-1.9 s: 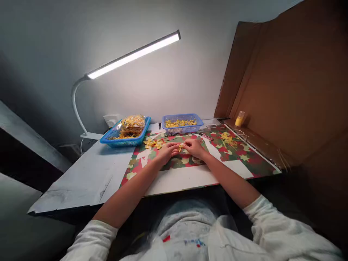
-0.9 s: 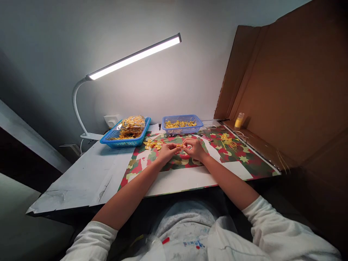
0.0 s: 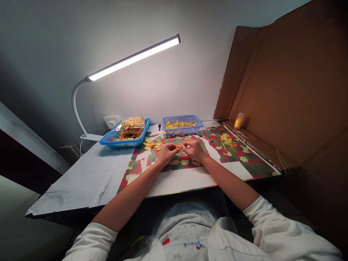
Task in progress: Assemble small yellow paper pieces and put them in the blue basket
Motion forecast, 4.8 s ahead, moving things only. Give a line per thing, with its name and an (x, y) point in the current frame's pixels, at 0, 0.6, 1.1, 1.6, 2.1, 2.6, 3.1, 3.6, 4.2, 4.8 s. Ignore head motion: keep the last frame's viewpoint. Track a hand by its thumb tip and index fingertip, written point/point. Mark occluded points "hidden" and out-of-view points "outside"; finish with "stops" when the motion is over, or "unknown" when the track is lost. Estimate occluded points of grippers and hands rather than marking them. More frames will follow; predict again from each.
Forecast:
small yellow paper piece: (179, 147) (178, 147) (180, 148) (179, 148) (177, 147) (166, 143) (167, 141) (176, 143) (174, 141) (176, 145)
left hand: (183, 148)/(180, 150) (181, 147)/(176, 151) (178, 151)/(175, 154) (178, 151)/(177, 155) (176, 148)/(174, 151) (166, 145)/(167, 147) (168, 142)/(165, 145) (177, 144)/(174, 146) (174, 143)/(170, 145) (177, 148)/(174, 150)
right hand: (183, 147)/(185, 151) (179, 145)/(181, 151) (182, 146)/(183, 153) (181, 149)/(181, 152) (183, 141)/(184, 143) (208, 125)/(209, 126) (193, 135)/(192, 139) (188, 136)/(187, 138) (184, 140)/(185, 146) (187, 136)/(189, 142)

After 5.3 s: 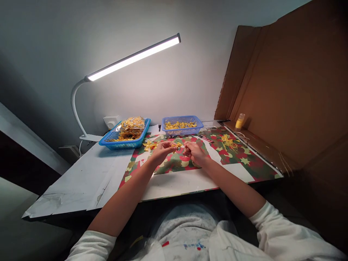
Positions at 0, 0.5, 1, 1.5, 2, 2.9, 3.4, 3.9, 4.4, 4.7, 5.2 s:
small yellow paper piece: (176, 146) (182, 155) (172, 165) (174, 143) (178, 146) (178, 147) stops
thin yellow string: (182, 146) (188, 148) (195, 149) (188, 137) (182, 147) hidden hidden hidden hidden hidden hidden
left hand: (177, 148)/(174, 149) (182, 158)/(178, 159) (167, 166)/(166, 164) (175, 146)/(169, 148) (179, 147)/(174, 149) (180, 148)/(173, 152) (180, 148)/(173, 154) (181, 149)/(172, 153) (181, 151)/(175, 153) stops
right hand: (184, 141)/(186, 146) (174, 153)/(178, 155) (207, 132)/(210, 133) (198, 132)/(196, 134) (183, 149)/(184, 152) stops

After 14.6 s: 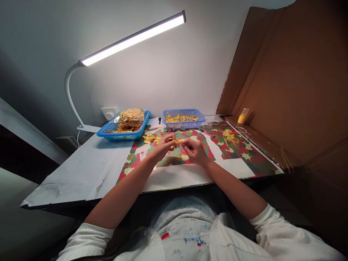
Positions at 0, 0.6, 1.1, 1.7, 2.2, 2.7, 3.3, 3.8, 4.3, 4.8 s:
thin yellow string: hidden hidden hidden hidden hidden hidden (183, 139) (195, 135) (211, 131) (212, 132)
right hand: (183, 146)/(182, 148) (182, 145)/(181, 148) (183, 145)/(183, 148) (183, 143)/(182, 145) (182, 144)/(182, 143) (182, 143)/(179, 140) (184, 141)/(181, 143) (219, 117)/(221, 123) (259, 97)/(257, 105) (245, 94)/(242, 101)

